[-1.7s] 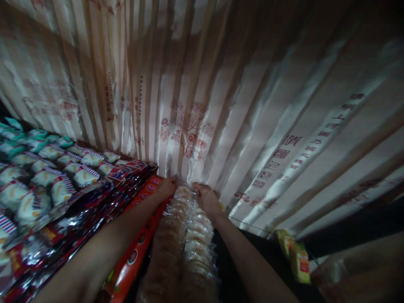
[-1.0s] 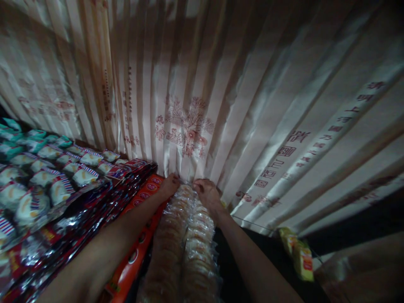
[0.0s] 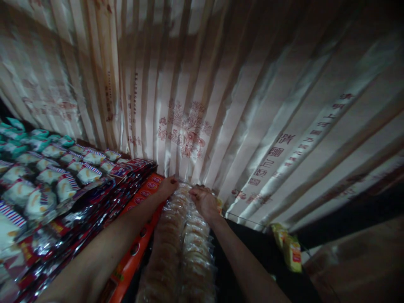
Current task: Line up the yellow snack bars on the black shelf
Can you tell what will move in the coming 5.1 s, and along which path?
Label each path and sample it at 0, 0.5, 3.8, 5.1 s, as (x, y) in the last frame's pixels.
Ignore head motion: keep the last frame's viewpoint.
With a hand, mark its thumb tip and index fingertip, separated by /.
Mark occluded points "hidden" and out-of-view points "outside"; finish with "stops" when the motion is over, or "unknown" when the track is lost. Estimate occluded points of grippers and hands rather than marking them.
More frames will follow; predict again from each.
row of clear-wrapped round rice crackers: (169, 240) (169, 239) (165, 247) (165, 250)
left hand: (177, 184)/(179, 184) (178, 186)/(178, 187) (168, 200)/(168, 199) (164, 212)/(165, 211)
right hand: (193, 196)/(189, 195) (193, 191)/(189, 192) (185, 212)/(183, 214) (184, 220)/(180, 220)

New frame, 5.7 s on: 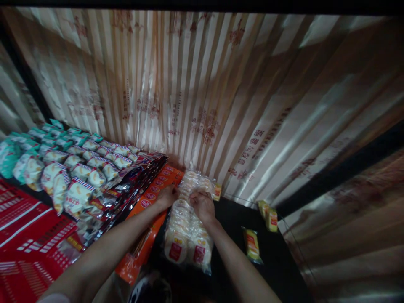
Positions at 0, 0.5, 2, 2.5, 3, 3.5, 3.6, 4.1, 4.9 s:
left hand: (177, 195)/(178, 196) (175, 200)/(174, 202) (171, 209)/(170, 210) (172, 211)/(172, 212) (171, 211)/(171, 212) (168, 218)/(167, 221) (167, 220)/(167, 223) (171, 214)/(172, 217) (172, 254)/(168, 224)
right hand: (193, 198)/(190, 199) (191, 207)/(188, 207) (189, 209)/(185, 207) (191, 212)/(188, 210) (190, 217)/(187, 219) (191, 217)/(188, 219) (191, 217)/(187, 219) (189, 223)/(189, 222) (188, 221)/(187, 224)

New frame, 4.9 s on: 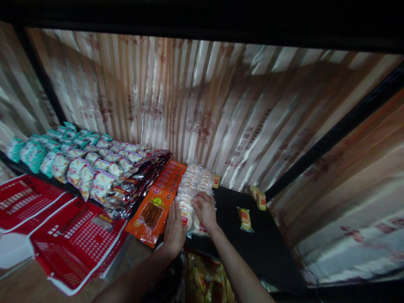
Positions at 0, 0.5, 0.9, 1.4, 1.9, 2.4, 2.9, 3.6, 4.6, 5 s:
left hand: (183, 225)/(178, 205) (181, 220)/(178, 200) (182, 218)/(176, 198) (189, 197)/(190, 184) (207, 177)/(209, 173) (207, 177)/(208, 174) (207, 176)/(207, 175) (205, 177)/(206, 176) (203, 179)/(205, 178) (203, 179)/(205, 178)
right hand: (195, 201)/(193, 204) (193, 199)/(191, 200) (202, 198)/(200, 196) (221, 190)/(217, 187) (218, 171)/(215, 170) (213, 170)/(212, 170) (213, 174)/(212, 175) (213, 176)/(211, 176) (215, 175)/(213, 174) (213, 179)/(211, 180)

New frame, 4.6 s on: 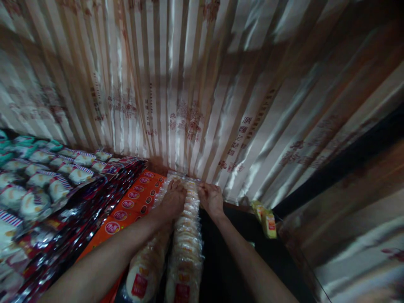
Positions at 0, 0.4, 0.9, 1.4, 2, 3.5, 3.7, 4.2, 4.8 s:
left hand: (183, 199)/(187, 195) (183, 199)/(187, 195) (182, 203)/(186, 202) (183, 199)/(185, 199) (184, 205)/(184, 205) unknown
right hand: (201, 189)/(199, 187) (198, 194)/(195, 196) (200, 194)/(198, 195) (198, 202)/(197, 204) (200, 200)/(199, 204) (197, 217)/(196, 217) (196, 217)/(196, 219) (196, 214)/(196, 216) (195, 221)/(196, 222)

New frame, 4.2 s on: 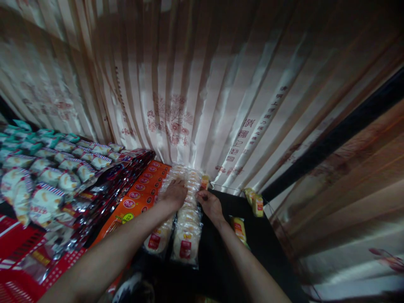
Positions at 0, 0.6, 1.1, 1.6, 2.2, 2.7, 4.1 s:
left hand: (183, 193)/(184, 194) (183, 191)/(183, 191) (183, 200)/(184, 201) (182, 197)/(183, 197) (182, 207)/(183, 206) (183, 207)/(183, 207) (183, 216)/(183, 214)
right hand: (197, 195)/(197, 197) (197, 200)/(197, 202) (198, 200)/(198, 200) (197, 204)/(196, 206) (198, 206)/(199, 206) (197, 212)/(198, 214) (197, 216)/(196, 218)

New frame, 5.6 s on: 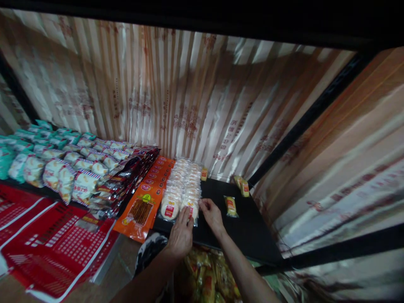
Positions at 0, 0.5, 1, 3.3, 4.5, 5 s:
left hand: (189, 230)/(193, 216) (196, 230)/(199, 216) (175, 207)/(171, 196) (177, 160)/(178, 162) (181, 156)/(183, 161) (172, 164)/(173, 166)
right hand: (202, 202)/(201, 204) (199, 200)/(201, 195) (204, 196)/(206, 194) unknown

